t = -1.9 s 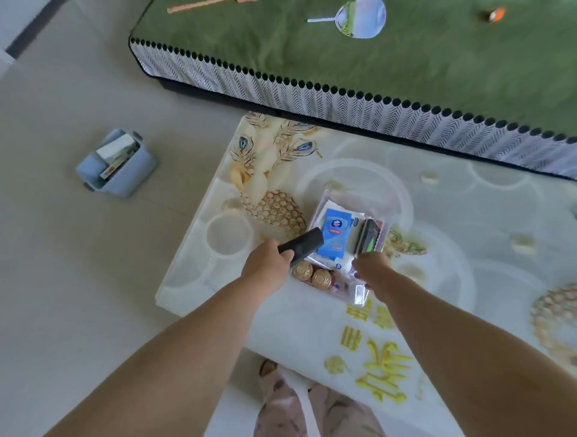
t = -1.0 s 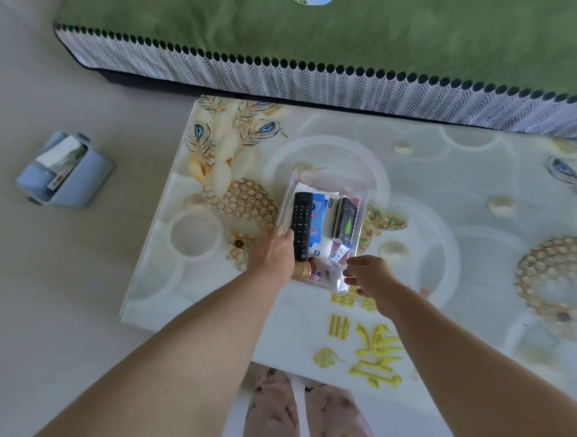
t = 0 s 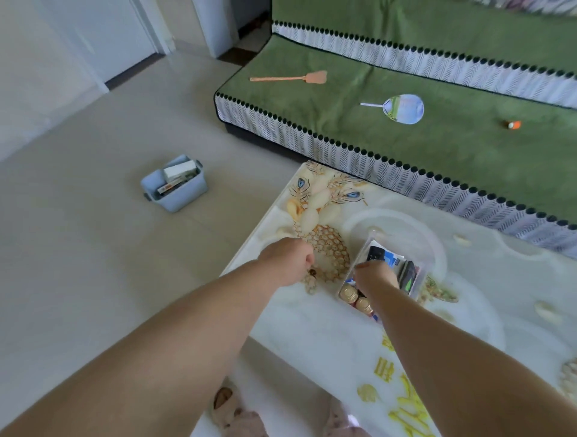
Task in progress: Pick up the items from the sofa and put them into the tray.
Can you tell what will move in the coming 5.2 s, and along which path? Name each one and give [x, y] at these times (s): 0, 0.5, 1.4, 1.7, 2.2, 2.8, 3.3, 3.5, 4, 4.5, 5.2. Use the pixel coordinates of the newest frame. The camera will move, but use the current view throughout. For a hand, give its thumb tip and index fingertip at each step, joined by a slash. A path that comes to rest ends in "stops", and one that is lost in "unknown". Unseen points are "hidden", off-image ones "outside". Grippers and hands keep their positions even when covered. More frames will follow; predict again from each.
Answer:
round printed hand fan: [401, 109] [401, 109] [401, 109] [401, 109] [401, 109] [401, 109] [401, 109] [401, 109] [401, 109] [401, 109] [397, 96]
left hand: [305, 258]/[311, 263] [159, 237]/[167, 243] [165, 125]/[169, 126] [195, 106]/[200, 107] [211, 62]/[213, 65] [274, 28]/[275, 28] [305, 18]/[305, 19] [317, 16]/[319, 19] [339, 50]/[339, 51] [347, 81]/[348, 79] [343, 76]/[344, 76]
right hand: [362, 273]/[353, 273] [225, 251]/[220, 245] [220, 151]/[217, 156] [244, 130]/[239, 128] [246, 87]/[240, 84] [305, 66]/[299, 61] [336, 50]/[333, 46] [347, 50]/[344, 48] [363, 77]/[360, 79] [367, 102]/[365, 107] [361, 93]/[362, 89]

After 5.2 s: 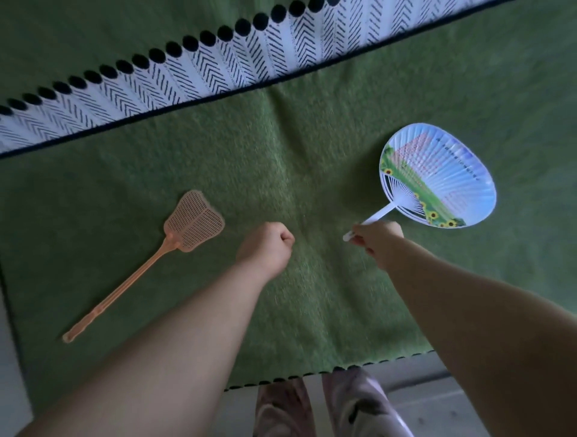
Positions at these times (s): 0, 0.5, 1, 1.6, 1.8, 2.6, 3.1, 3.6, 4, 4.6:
round printed hand fan: [434, 178] [309, 182] [238, 232] [228, 231] [224, 234] [112, 218] [36, 265] outside outside outside
orange fly swatter: [151, 260] [151, 260] [151, 260] [153, 274] [143, 279] [1, 321] outside outside outside outside
left hand: [286, 241]/[293, 245] [181, 282]/[186, 280] [103, 305]/[105, 283] [120, 303]/[119, 291] [120, 307]/[112, 300] [3, 361]/outside outside outside outside outside
right hand: [352, 230]/[356, 235] [240, 274]/[245, 272] [173, 311]/[175, 312] [167, 313]/[174, 309] [164, 320]/[166, 317] [28, 353]/[17, 360] outside outside outside outside

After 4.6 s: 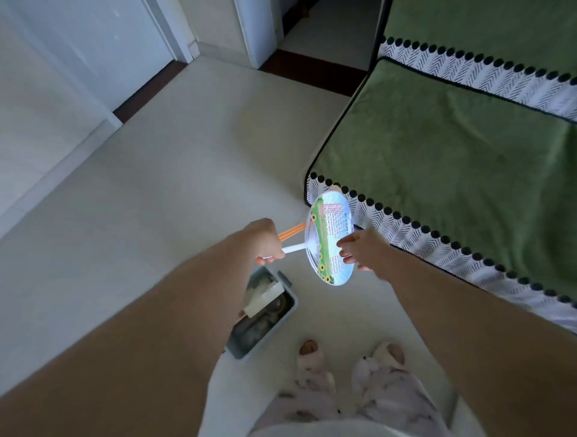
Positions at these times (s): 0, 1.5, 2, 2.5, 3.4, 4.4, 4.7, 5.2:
round printed hand fan: [328, 238] [247, 314] [260, 321] [258, 337] [258, 337] hidden hidden hidden
orange fly swatter: [298, 229] [221, 309] [240, 319] [222, 317] [116, 388] [116, 388] hidden hidden
left hand: [280, 255]/[274, 253] [202, 313]/[208, 308] [217, 330]/[221, 324] [209, 309]/[216, 304] [254, 348]/[255, 359] outside outside outside
right hand: [346, 246]/[339, 249] [254, 338]/[245, 333] [261, 340]/[255, 335] [253, 336]/[244, 330] [278, 394]/[268, 376] outside outside outside

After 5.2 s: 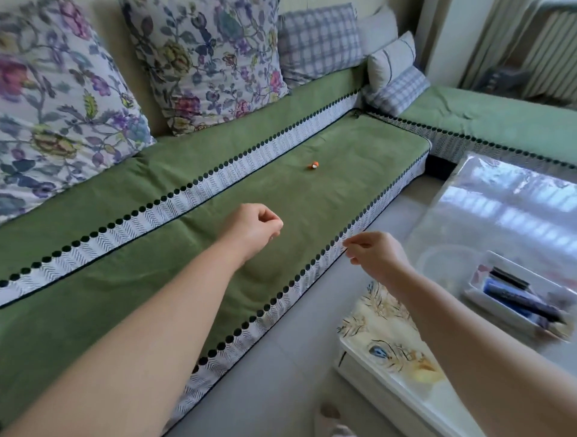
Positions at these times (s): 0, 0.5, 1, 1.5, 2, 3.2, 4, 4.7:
small orange and white gadget: [314, 166] [314, 166] [314, 166] [314, 166] [314, 166] [315, 164] [330, 146] [363, 97]
left hand: [279, 223]/[280, 228] [289, 145]/[290, 148] [301, 115]/[303, 118] [331, 107]/[335, 109] [336, 113]/[340, 116] [317, 160]/[312, 160] [337, 141]/[329, 143] [372, 94]/[363, 96]
right hand: [351, 245]/[339, 243] [334, 162]/[327, 162] [338, 129]/[334, 127] [379, 111]/[375, 110] [373, 110]/[369, 111] [348, 154]/[343, 156] [353, 142]/[350, 146] [392, 98]/[386, 102]

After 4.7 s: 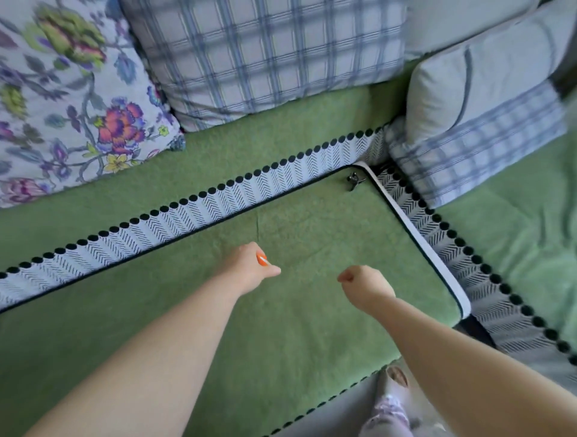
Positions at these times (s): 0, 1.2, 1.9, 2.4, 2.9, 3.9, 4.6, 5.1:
small orange and white gadget: [262, 259] [357, 181] [336, 213] [334, 227] [364, 292] outside hidden hidden
black hair claw clip: [354, 181] [354, 181] [352, 190] [357, 218] [361, 248] outside hidden hidden
left hand: [281, 269]/[263, 258] [376, 172]/[359, 178] [350, 206]/[337, 210] [353, 217]/[338, 224] [396, 274]/[371, 290] unknown
right hand: [348, 282]/[336, 277] [408, 164]/[394, 170] [364, 191]/[360, 180] [371, 212]/[360, 206] [385, 242]/[360, 230] outside unknown

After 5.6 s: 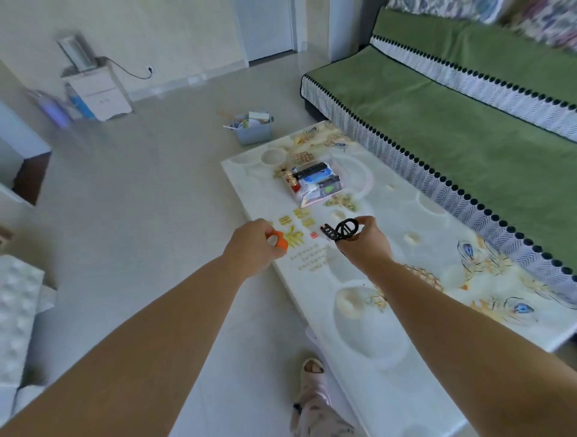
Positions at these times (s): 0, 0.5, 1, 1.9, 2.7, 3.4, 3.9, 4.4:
black remote control: [310, 170] [310, 170] [310, 170] [310, 170] [310, 170] [310, 170] [287, 161] [256, 148]
small orange and white gadget: [278, 241] [258, 174] [261, 151] [295, 174] [303, 187] [303, 187] [284, 175] [251, 160]
black hair claw clip: [341, 231] [315, 181] [301, 179] [318, 187] [314, 189] [314, 189] [293, 176] [259, 160]
clear plastic tray with items: [313, 182] [313, 182] [313, 182] [313, 182] [313, 182] [316, 182] [293, 170] [261, 156]
left hand: [285, 245]/[274, 232] [259, 171]/[253, 166] [254, 145]/[251, 144] [293, 164]/[295, 163] [291, 163]/[296, 163] [289, 166]/[295, 170] [266, 162]/[266, 164] [238, 146]/[238, 149]
right hand: [341, 240]/[354, 220] [307, 183]/[324, 173] [288, 175]/[305, 177] [313, 178]/[322, 187] [312, 193]/[319, 194] [314, 197]/[316, 195] [295, 181]/[297, 179] [260, 166]/[261, 162]

